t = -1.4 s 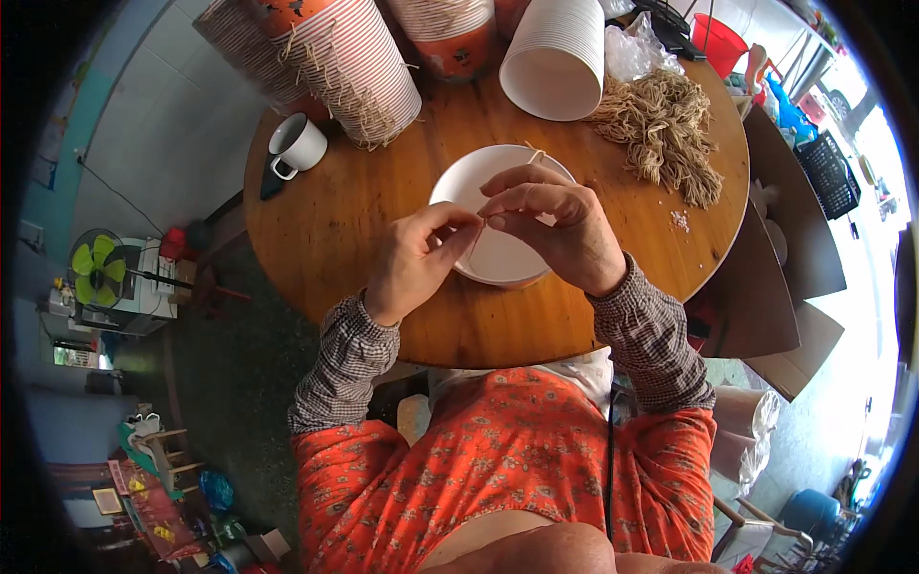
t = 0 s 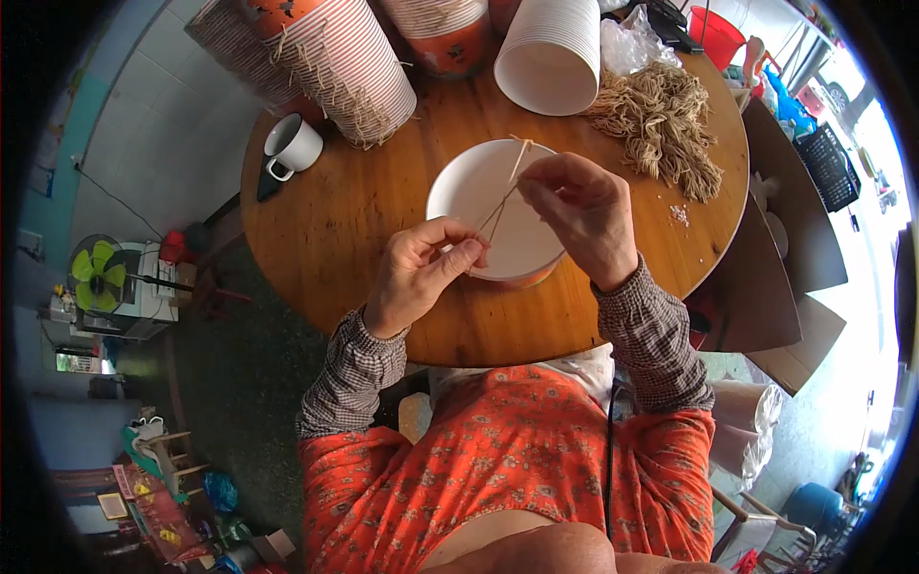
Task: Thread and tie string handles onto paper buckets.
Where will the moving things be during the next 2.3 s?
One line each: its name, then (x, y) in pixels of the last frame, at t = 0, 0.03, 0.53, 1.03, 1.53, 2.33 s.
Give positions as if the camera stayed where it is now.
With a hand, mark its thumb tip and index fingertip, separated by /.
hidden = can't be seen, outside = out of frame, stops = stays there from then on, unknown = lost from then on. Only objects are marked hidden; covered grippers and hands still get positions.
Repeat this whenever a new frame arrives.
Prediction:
paper bucket with white interior: (500, 212) (499, 210) (517, 211) (517, 213) stops
tan string handle: (504, 201) (505, 200) (510, 218) (536, 173) (536, 187) (536, 188)
left hand: (480, 246)/(484, 245) (476, 244)/(482, 243) (469, 222)/(484, 222) (495, 240)/(507, 235) (484, 231)/(489, 234) (491, 232)/(495, 231)
right hand: (522, 194)/(520, 182) (527, 190)/(525, 179) (528, 241)/(525, 230) (511, 235)/(499, 217) (506, 240)/(503, 226) (518, 234)/(517, 223)

